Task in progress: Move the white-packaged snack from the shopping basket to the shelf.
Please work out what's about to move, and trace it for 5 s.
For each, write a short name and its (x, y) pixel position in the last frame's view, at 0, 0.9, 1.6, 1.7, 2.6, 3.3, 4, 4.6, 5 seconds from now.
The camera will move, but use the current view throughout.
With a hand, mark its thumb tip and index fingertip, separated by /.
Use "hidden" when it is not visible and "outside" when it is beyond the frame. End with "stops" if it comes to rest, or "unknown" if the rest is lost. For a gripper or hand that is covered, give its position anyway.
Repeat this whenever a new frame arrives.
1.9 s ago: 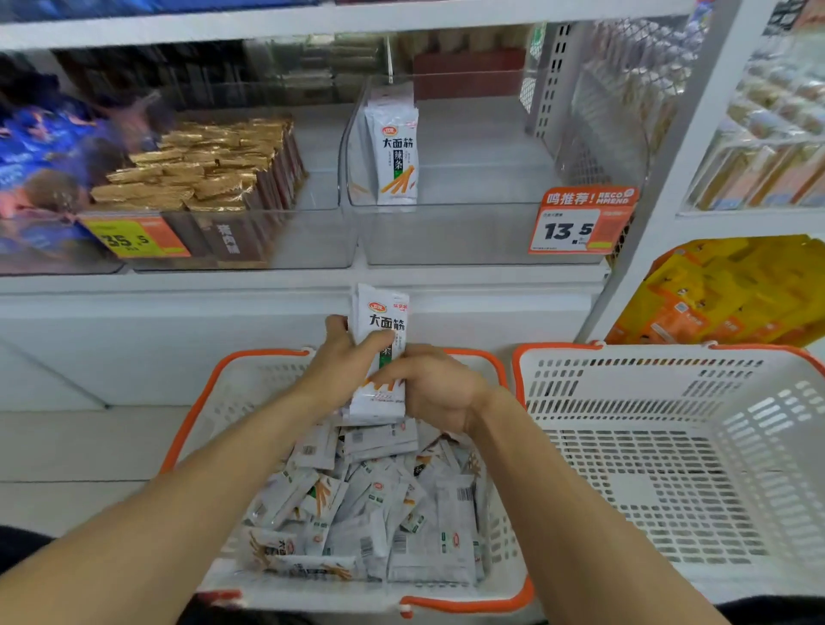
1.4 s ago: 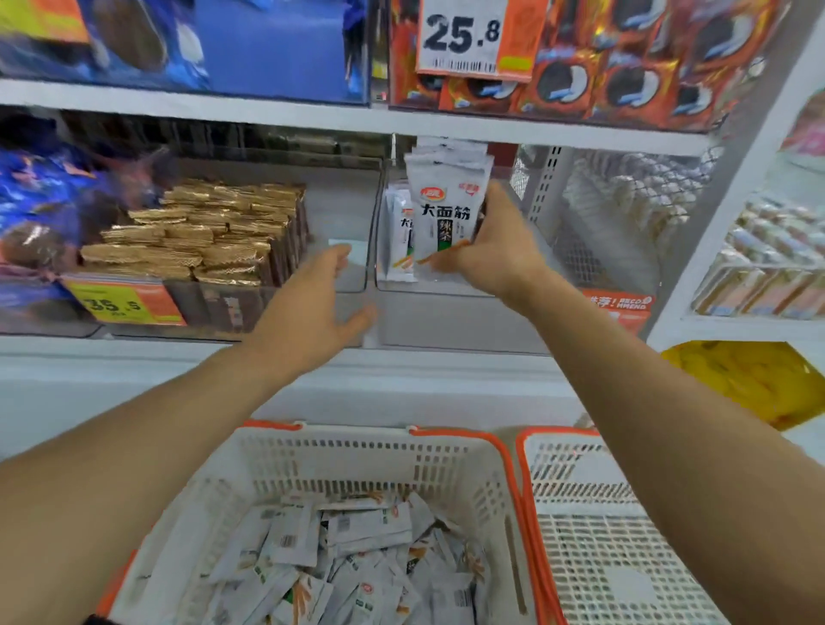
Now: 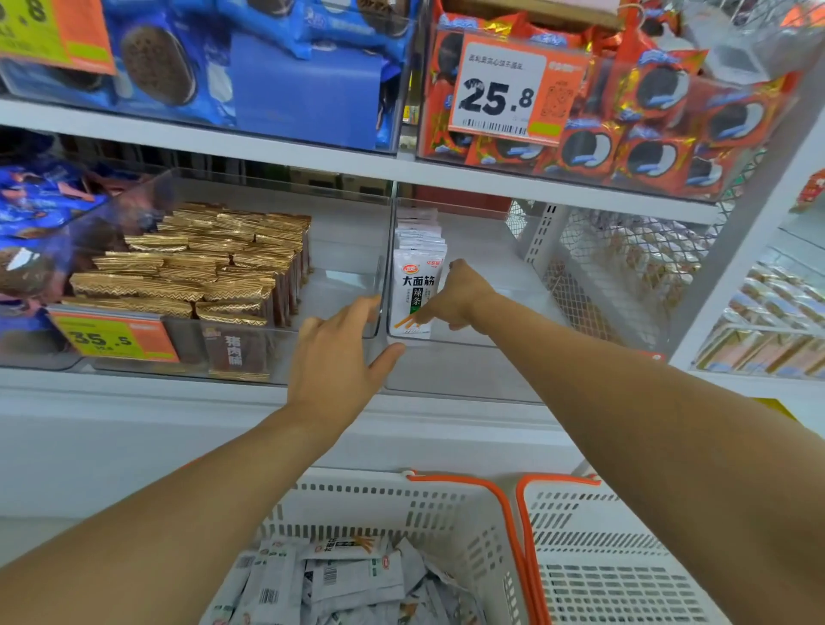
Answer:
bunch of white snack packets: hidden hidden outside (318, 624) (338, 615) outside outside outside outside
left hand: (405, 343)/(382, 303) outside outside (304, 617)/(320, 612) outside outside (308, 602)/(315, 611) outside outside
right hand: (416, 321)/(445, 282) outside (369, 583)/(363, 569) (335, 624)/(332, 598) (373, 621)/(366, 594) outside outside/(304, 618) outside outside

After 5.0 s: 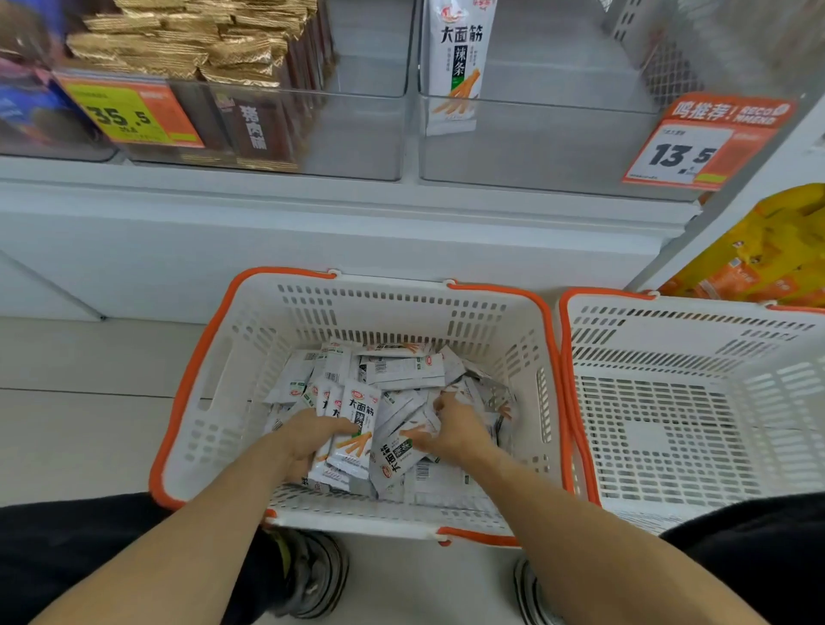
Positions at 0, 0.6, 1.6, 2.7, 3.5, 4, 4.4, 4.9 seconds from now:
bunch of white snack packets: (347, 429) (355, 369) (365, 430) (359, 327) (427, 280) outside (459, 59) (455, 93)
left hand: (365, 436)/(351, 430) (361, 364)/(371, 357) (396, 418)/(353, 406) (373, 312)/(380, 318) (426, 300)/(444, 274) (445, 92)/outside (413, 97)/(414, 30) (445, 117)/(415, 33)
right hand: (409, 439)/(435, 410) (401, 335)/(412, 334) (444, 454)/(454, 436) (443, 342)/(432, 294) (415, 316)/(393, 281) (531, 19)/outside (432, 115)/(458, 81) (459, 132)/(459, 113)

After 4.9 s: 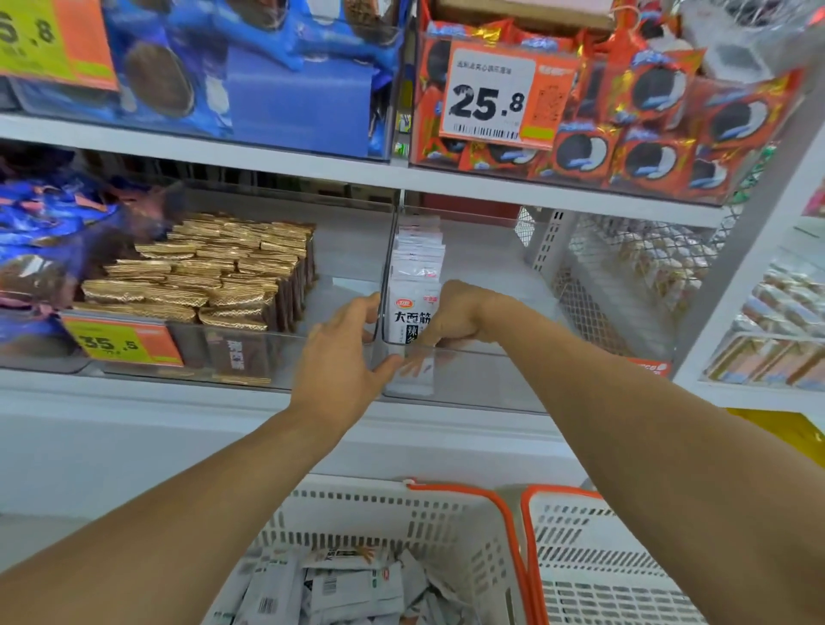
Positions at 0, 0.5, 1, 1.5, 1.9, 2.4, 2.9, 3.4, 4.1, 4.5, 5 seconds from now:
bunch of white snack packets: hidden hidden hidden hidden outside (387, 610) outside outside outside outside outside
left hand: (404, 354)/(380, 296) (403, 354)/(379, 294) (335, 540)/(323, 527) outside outside outside outside outside outside outside outside
right hand: (416, 360)/(416, 341) (421, 315)/(448, 299) outside/(407, 622) outside outside/(408, 620) (374, 606)/(374, 604) outside outside/(396, 616) outside outside outside

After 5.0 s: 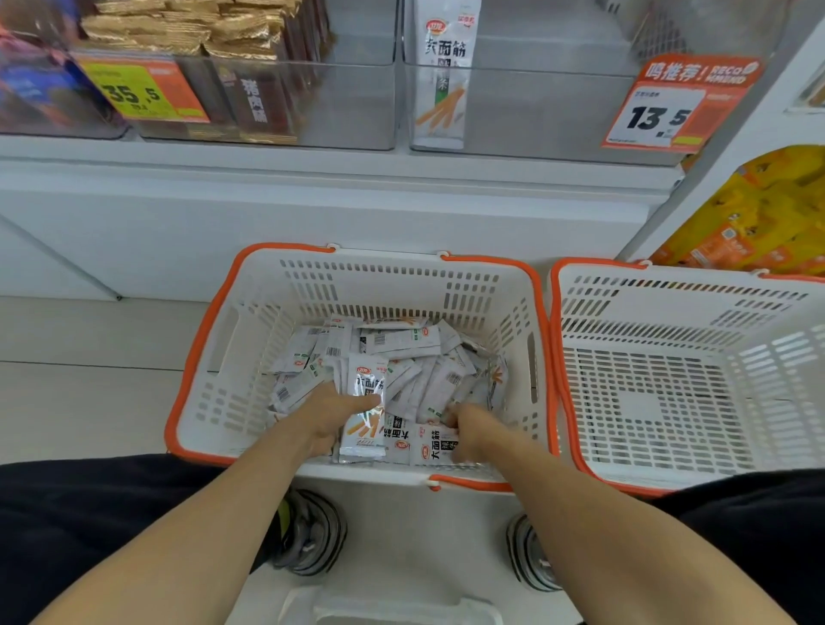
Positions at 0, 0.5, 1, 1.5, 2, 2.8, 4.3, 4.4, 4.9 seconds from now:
bunch of white snack packets: (363, 407) (395, 384) (350, 401) (358, 395) (367, 308) (420, 133) outside outside outside
left hand: (383, 404)/(378, 398) (391, 375)/(398, 374) (370, 396)/(359, 391) (375, 384)/(367, 384) (365, 297)/(373, 296) (441, 110)/(388, 81) (464, 64)/outside (463, 67)/outside (462, 75)/outside
right hand: (458, 459)/(448, 433) (409, 391)/(409, 381) (430, 441)/(442, 424) (451, 396)/(454, 398) (376, 336)/(371, 320) (420, 185)/(395, 131) (485, 22)/outside (499, 18)/outside (493, 8)/outside

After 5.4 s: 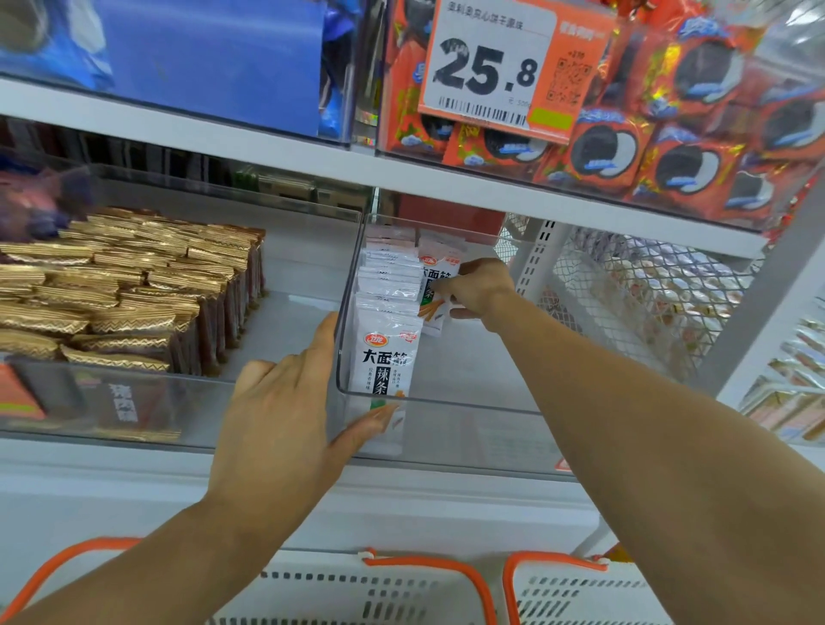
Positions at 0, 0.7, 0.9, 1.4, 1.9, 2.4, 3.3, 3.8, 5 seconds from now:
bunch of white snack packets: (438, 286) (435, 289) (431, 307) stops
left hand: (398, 408)/(335, 311) (401, 409)/(338, 311) (399, 409)/(333, 312) (273, 542)/(294, 503) outside outside outside outside outside
right hand: (428, 288)/(446, 280) (429, 282)/(457, 273) (446, 283)/(476, 268) outside/(326, 622) outside outside outside outside outside

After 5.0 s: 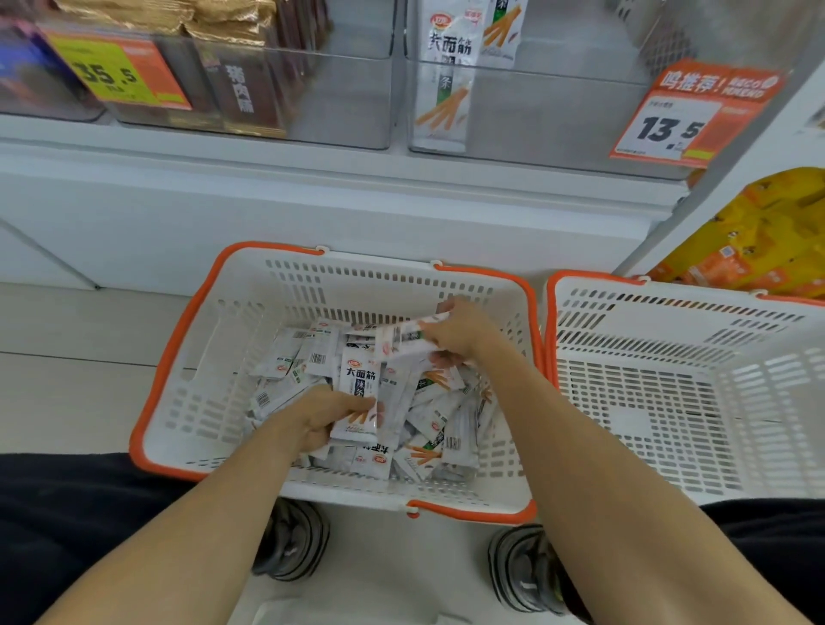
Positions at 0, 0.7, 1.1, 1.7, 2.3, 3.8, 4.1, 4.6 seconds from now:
bunch of white snack packets: (357, 397) (346, 408) (346, 373) (354, 367) (332, 408) (415, 114) (429, 136) (474, 78)
left hand: (373, 410)/(374, 410) (352, 412)/(350, 406) (348, 377)/(352, 375) (362, 367)/(363, 360) (342, 402)/(336, 397) (418, 82)/(430, 100) (418, 93)/(435, 118) (490, 10)/(450, 37)
right hand: (426, 332)/(434, 321) (398, 410)/(412, 404) (355, 360)/(367, 366) (360, 388)/(362, 366) (387, 422)/(399, 419) (463, 75)/(435, 124) (443, 99)/(396, 114) (444, 153)/(403, 59)

